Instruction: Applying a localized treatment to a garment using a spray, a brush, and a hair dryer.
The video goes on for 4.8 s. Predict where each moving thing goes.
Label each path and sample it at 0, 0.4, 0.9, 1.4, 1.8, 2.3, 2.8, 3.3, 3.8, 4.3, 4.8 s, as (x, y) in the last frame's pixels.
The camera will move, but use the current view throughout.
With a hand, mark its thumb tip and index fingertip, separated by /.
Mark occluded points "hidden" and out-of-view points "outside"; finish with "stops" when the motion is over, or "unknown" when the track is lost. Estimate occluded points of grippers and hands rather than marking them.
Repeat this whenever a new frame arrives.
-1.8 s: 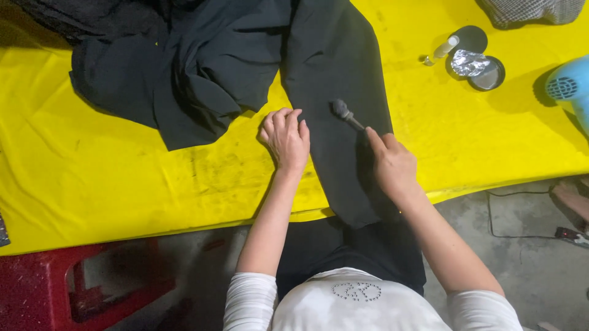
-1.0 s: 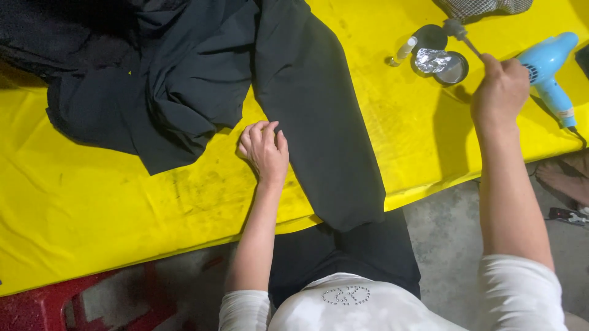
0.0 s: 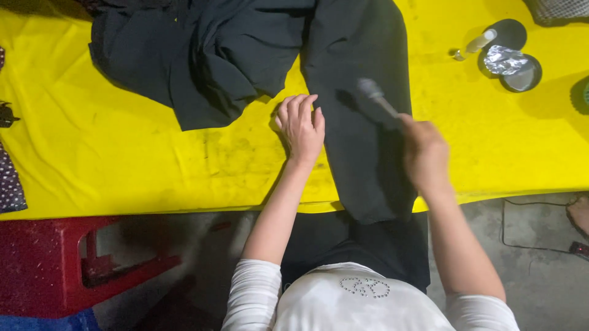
long-handled dauber brush with gray tip: (394, 112) (412, 82) (424, 79) (395, 81) (382, 82) (412, 87) (352, 115) (374, 108) (358, 114) (379, 91) (380, 97)
left hand: (318, 109)/(317, 96) (317, 109)/(315, 97) (322, 112)/(319, 98) (321, 114)/(319, 104) (321, 112)/(319, 101) (320, 110)/(320, 100) (344, 168)/(341, 154) (343, 171)/(341, 161) stops
right hand: (408, 132)/(395, 121) (422, 108)/(413, 85) (439, 103)/(427, 81) (410, 100)/(396, 89) (399, 102)/(380, 86) (427, 108)/(415, 90) (377, 126)/(359, 118) (399, 124)/(380, 112) (382, 128)/(366, 118) (398, 107)/(380, 93) (397, 113)/(382, 97)

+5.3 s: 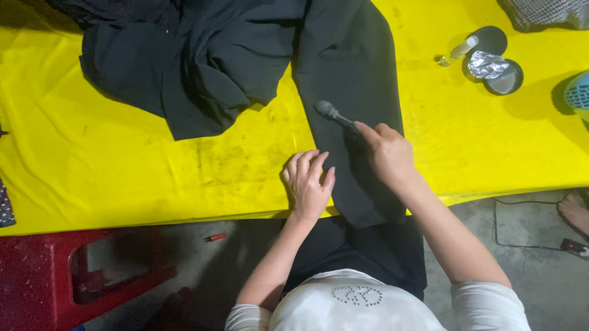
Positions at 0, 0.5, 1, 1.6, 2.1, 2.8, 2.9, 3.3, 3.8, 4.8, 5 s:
long-handled dauber brush with gray tip: (352, 126) (391, 85) (366, 110) (381, 116) (384, 99) (419, 111) (468, 96) (528, 65) (539, 65) (359, 130) (411, 108)
right hand: (374, 139)/(361, 129) (401, 101)/(391, 88) (386, 127)/(372, 113) (401, 131)/(387, 122) (400, 118)/(386, 103) (433, 133)/(421, 115) (482, 124)/(477, 102) (546, 82)/(539, 66) (547, 85)/(549, 69) (382, 139)/(367, 134) (424, 128)/(413, 111)

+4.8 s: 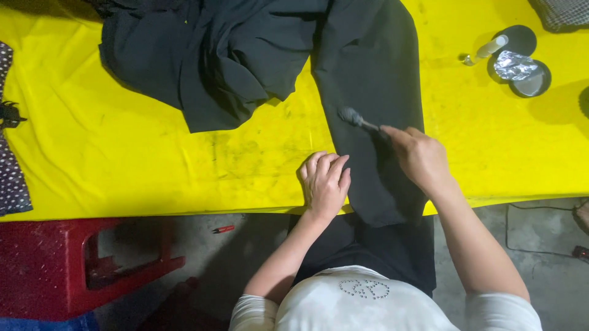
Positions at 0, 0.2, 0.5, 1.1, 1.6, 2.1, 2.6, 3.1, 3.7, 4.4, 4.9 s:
long-handled dauber brush with gray tip: (376, 129) (431, 107) (409, 97) (432, 90) (431, 97) (401, 124) (368, 123) (428, 111) (470, 116) stops
small clear spray bottle with white top: (491, 47) (491, 47) (491, 47) (491, 47) (491, 47) (491, 47) (491, 47) (491, 47) (491, 47) (419, 114) (387, 117)
right hand: (400, 139)/(385, 133) (445, 128)/(434, 111) (424, 114)/(411, 105) (444, 107)/(433, 92) (442, 118)/(433, 97) (419, 141)/(405, 129) (388, 137)/(373, 127) (441, 135)/(430, 114) (480, 58)/(515, 37) (425, 122)/(426, 77) (397, 117)/(392, 86)

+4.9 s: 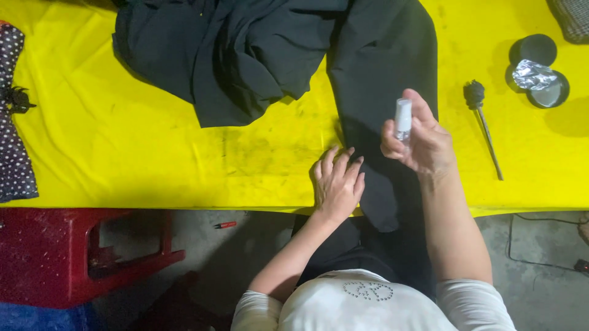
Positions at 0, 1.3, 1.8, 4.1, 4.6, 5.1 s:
small clear spray bottle with white top: (403, 122) (415, 78) (414, 74) (504, 52) stops
light blue hair dryer: hidden hidden hidden outside (436, 80) (468, 92)
right hand: (413, 122)/(410, 91) (403, 96)/(408, 61) (414, 85)/(412, 65) outside (432, 110)/(439, 108) (461, 126)/(465, 116)

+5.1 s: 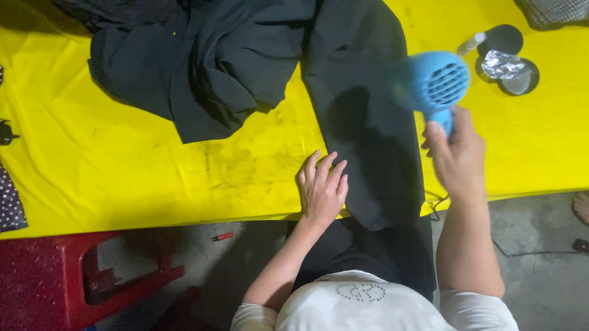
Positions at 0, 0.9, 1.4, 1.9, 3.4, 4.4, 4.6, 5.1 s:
long-handled dauber brush with gray tip: (460, 118) (460, 118) (513, 109) (537, 66) (400, 110) (368, 133) (408, 114) (404, 107)
light blue hair dryer: (435, 87) outside (578, 83) stops
left hand: (347, 173)/(344, 160) (350, 173)/(347, 161) (349, 172)/(347, 160) (350, 172)/(347, 160) (340, 153)/(337, 138) stops
right hand: (429, 121)/(435, 111) (562, 109)/outside (516, 119)/(514, 118) (543, 82)/(547, 74) (411, 140)/(402, 119) (387, 155)/(379, 140) (414, 144)/(407, 126) (412, 137)/(405, 117)

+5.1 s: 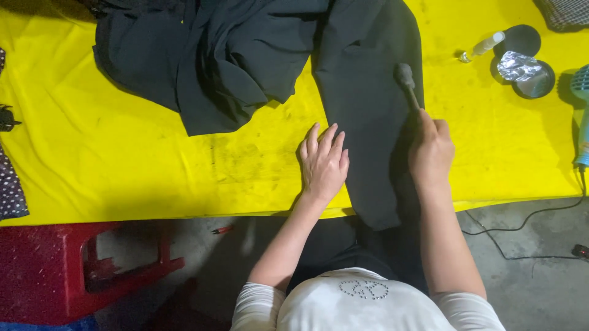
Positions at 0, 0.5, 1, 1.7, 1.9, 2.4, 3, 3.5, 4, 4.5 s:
long-handled dauber brush with gray tip: (416, 105) (425, 100) (433, 89) (378, 128) (414, 118) (402, 122) (422, 126) (469, 118) stops
small clear spray bottle with white top: (488, 44) (488, 44) (488, 44) (488, 44) (488, 44) (488, 44) (488, 44) (488, 44) (492, 41) (430, 115)
right hand: (422, 136)/(416, 115) (435, 128)/(429, 108) (447, 110)/(437, 93) (390, 152)/(381, 134) (421, 148)/(417, 126) (409, 161)/(403, 134) (427, 159)/(424, 137) (488, 114)/(501, 103) (478, 45)/(508, 19) (433, 116)/(440, 71)

